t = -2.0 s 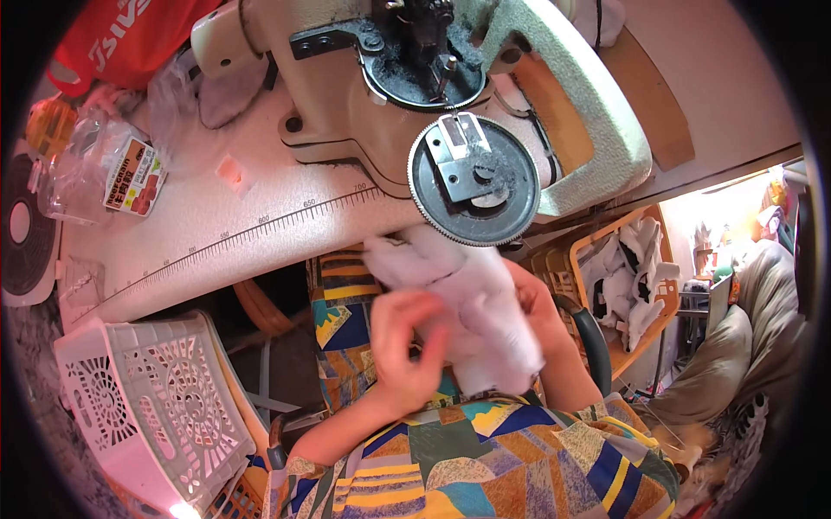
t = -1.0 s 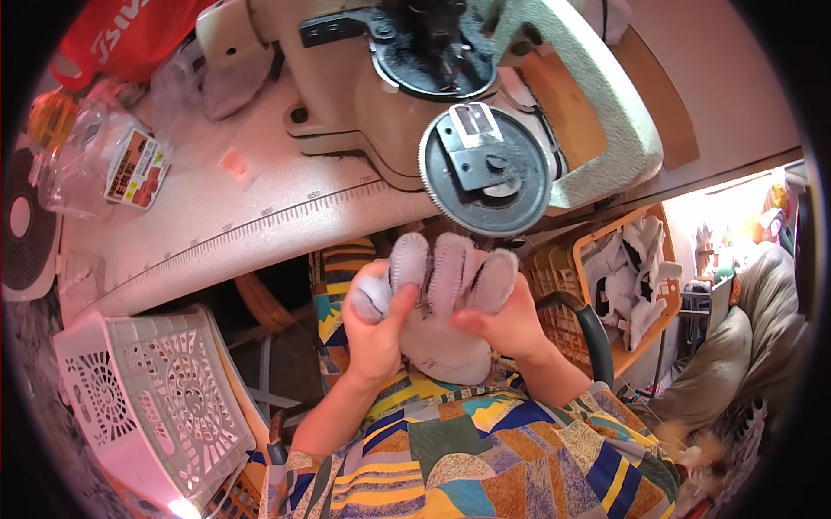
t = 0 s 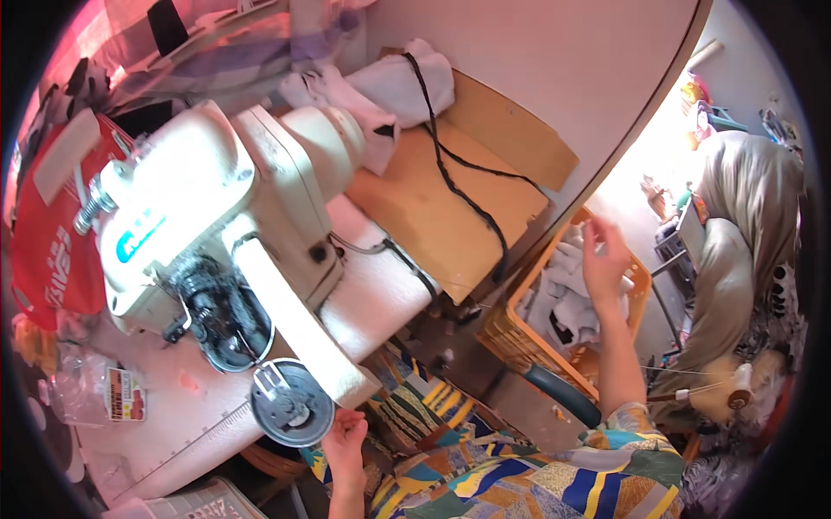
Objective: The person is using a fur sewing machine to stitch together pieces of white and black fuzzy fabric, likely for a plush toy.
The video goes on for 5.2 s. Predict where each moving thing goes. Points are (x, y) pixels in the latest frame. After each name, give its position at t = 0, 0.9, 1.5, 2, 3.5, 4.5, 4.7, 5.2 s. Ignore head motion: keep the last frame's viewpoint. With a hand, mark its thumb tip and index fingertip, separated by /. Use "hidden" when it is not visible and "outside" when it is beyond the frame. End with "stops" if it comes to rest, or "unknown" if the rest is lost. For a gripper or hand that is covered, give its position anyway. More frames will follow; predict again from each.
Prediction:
white fuzzy glove with black lining: (351, 114) (507, 217) (378, 503) (378, 481) (387, 447) (363, 482) (348, 498) (413, 500)
left hand: (361, 422)/(351, 407) (425, 453)/(417, 424) outside/(370, 451) (348, 488)/(324, 455) (430, 462)/(431, 459) (394, 491)/(368, 514) (367, 499)/outside outside/(394, 498)
right hand: (587, 230)/(592, 216) (624, 200)/(585, 174) (476, 471)/(464, 412) (431, 484)/(401, 431) (418, 412)/(414, 401) (394, 465)/(380, 460) (405, 483)/(395, 486) (414, 475)/(396, 449)

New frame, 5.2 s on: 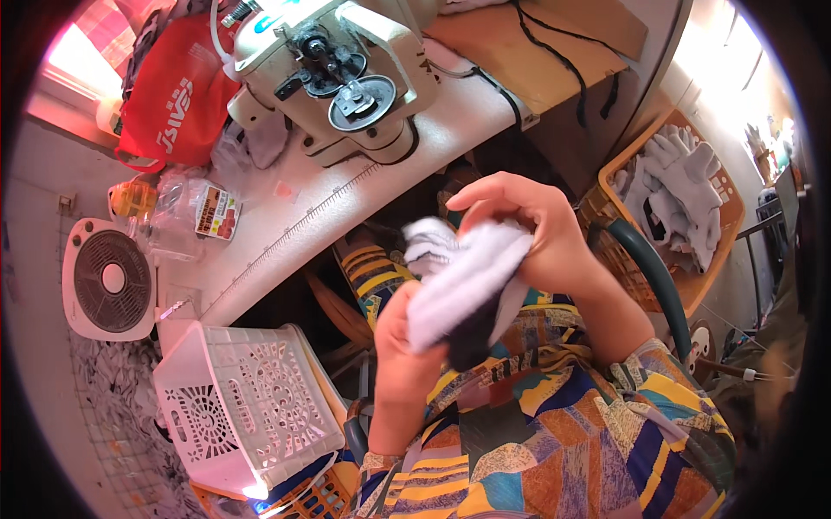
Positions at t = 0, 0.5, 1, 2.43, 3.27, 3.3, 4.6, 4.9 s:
white fuzzy glove with black lining: (465, 283) (465, 299) (456, 298) (428, 267) (430, 277) (430, 280) (437, 281) (477, 261)
left hand: (449, 332)/(447, 288) (382, 317)/(420, 266) (417, 293)/(445, 251) (436, 268)/(414, 271) (429, 285)/(403, 269) (433, 289)/(407, 273) (423, 266)/(402, 241) (492, 306)/(473, 288)
right hand: (475, 257)/(461, 211) (503, 246)/(464, 231) (492, 254)/(470, 238) (439, 285)/(421, 277) (441, 292)/(408, 224) (437, 279)/(418, 215) (462, 324)/(397, 230) (455, 218)/(462, 189)

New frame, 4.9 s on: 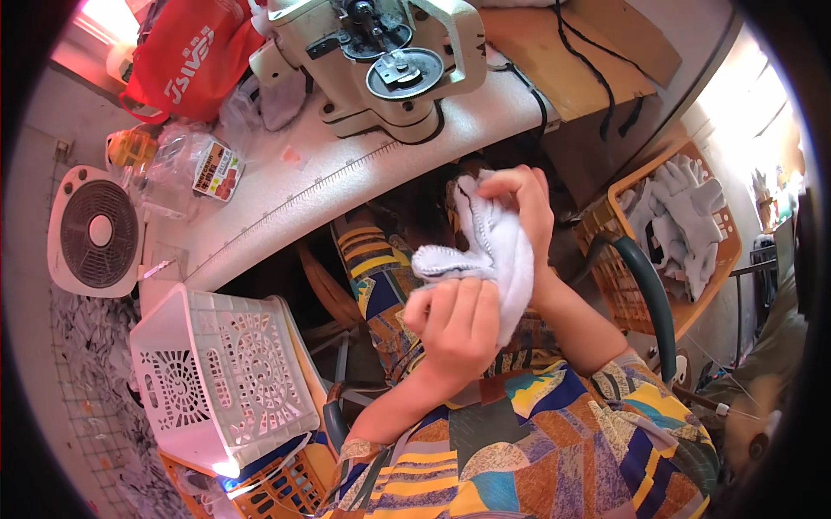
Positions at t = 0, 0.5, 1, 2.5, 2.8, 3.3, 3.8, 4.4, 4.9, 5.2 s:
white fuzzy glove with black lining: (491, 257) (483, 277) (451, 275) (480, 262) (473, 272) (457, 231) (459, 246) (484, 241) (486, 257) (482, 240)
left hand: (498, 304)/(483, 283) (491, 304)/(473, 286) (439, 242)/(421, 211) (463, 263)/(446, 245) (456, 254)/(448, 237) (456, 254)/(448, 229) (483, 277)/(424, 288) (497, 298)/(489, 279) (468, 243)/(457, 228) (452, 259)/(446, 244)
right hand: (473, 211)/(487, 182) (468, 250)/(483, 240) (465, 312)/(411, 220) (482, 282)/(457, 209) (502, 301)/(442, 212) (487, 248)/(467, 199) (459, 270)/(467, 257) (470, 239)/(475, 191) (492, 260)/(485, 152) (476, 234)/(484, 174)

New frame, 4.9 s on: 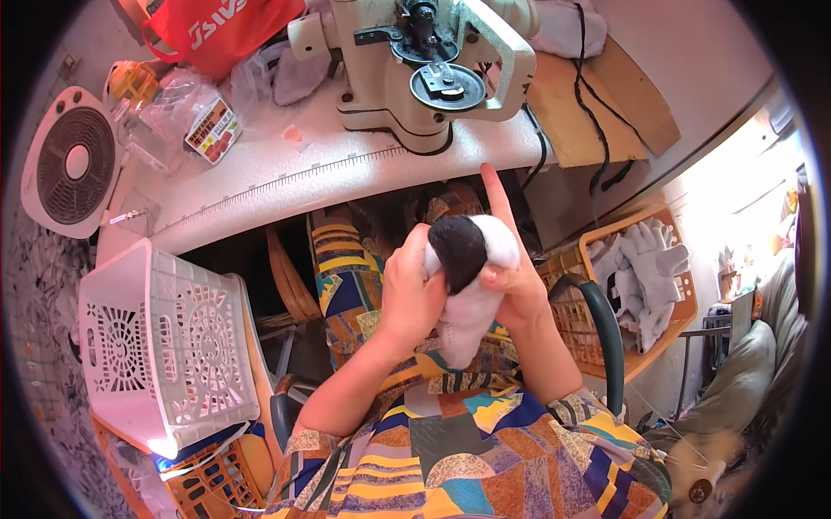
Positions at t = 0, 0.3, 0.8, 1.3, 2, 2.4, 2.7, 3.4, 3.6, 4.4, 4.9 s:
white fuzzy glove with black lining: (467, 275) (465, 259) (434, 236) (482, 232) (495, 239) (511, 244) (550, 275) (465, 342) (463, 339) (448, 260) (448, 260)
left hand: (451, 259)/(444, 242) (434, 271)/(432, 256) (473, 269)/(477, 244) (492, 276)/(488, 260) (510, 304)/(512, 301) (522, 329)/(524, 328) (477, 301)/(450, 238) (371, 261)/(382, 278) (357, 235)/(364, 259) (303, 147)/(299, 147) (355, 176)/(350, 177)
right hand: (481, 278)/(485, 177) (460, 252)/(478, 197) (461, 294)/(458, 259) (528, 239)/(494, 211) (500, 218)/(493, 205) (570, 198)/(502, 172) (542, 319)/(511, 194) (407, 379)/(377, 314) (461, 354)/(416, 304) (508, 294)/(479, 292) (487, 309)/(497, 275)

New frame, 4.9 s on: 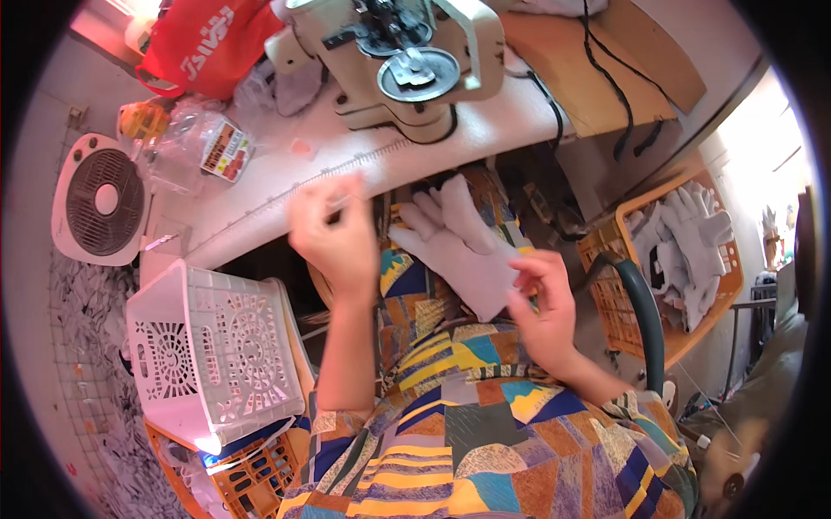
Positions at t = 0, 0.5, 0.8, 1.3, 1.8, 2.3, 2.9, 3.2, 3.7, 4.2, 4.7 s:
white fuzzy glove with black lining: (462, 252) (462, 252) (462, 252) (450, 249) (431, 237) (430, 219) (421, 203) (384, 139) (394, 104) (370, 109) (391, 110)
small white label: hidden (555, 284) (531, 267) (485, 237) (450, 247) (437, 233) (438, 206) hidden hidden hidden hidden
left hand: (355, 180)/(349, 183) (440, 440)/(437, 443) unknown
right hand: (508, 299)/(515, 264) (538, 286)/(538, 272) (519, 300)/(522, 293) (484, 242)/(482, 233) (455, 248)/(456, 235) (433, 218)/(438, 210) (444, 186)/(448, 157) (448, 108)/(463, 77) (460, 75)/(459, 68) (425, 93)/(433, 82) (444, 80)/(444, 55)

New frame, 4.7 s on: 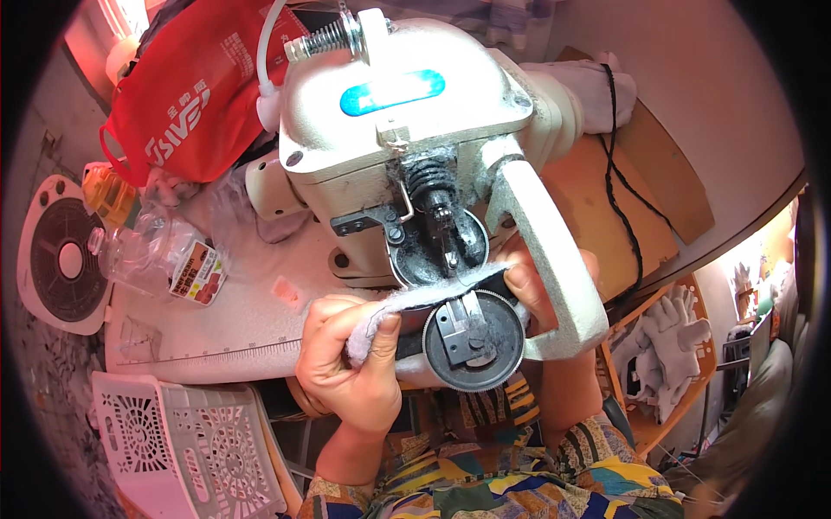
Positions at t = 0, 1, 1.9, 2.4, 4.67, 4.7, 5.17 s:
white fuzzy glove with black lining: (422, 305) (422, 300) (677, 349) stops
white fuzzy glove: (597, 93) (597, 93) (597, 93) (575, 93) (422, 413) (420, 413) (406, 397)
left hand: (399, 311)/(384, 307) (395, 313)/(399, 316) (435, 380)/(432, 362) (429, 393)/(419, 376) (411, 412)/(402, 387) (412, 412)/(401, 387) (374, 389)/(367, 362)
right hand: (491, 280)/(497, 244) (459, 297)/(457, 278) (681, 340)/(692, 324) (576, 98)/(571, 83) (460, 401)/(461, 373) (460, 402)/(459, 373) (478, 457)/(473, 442)

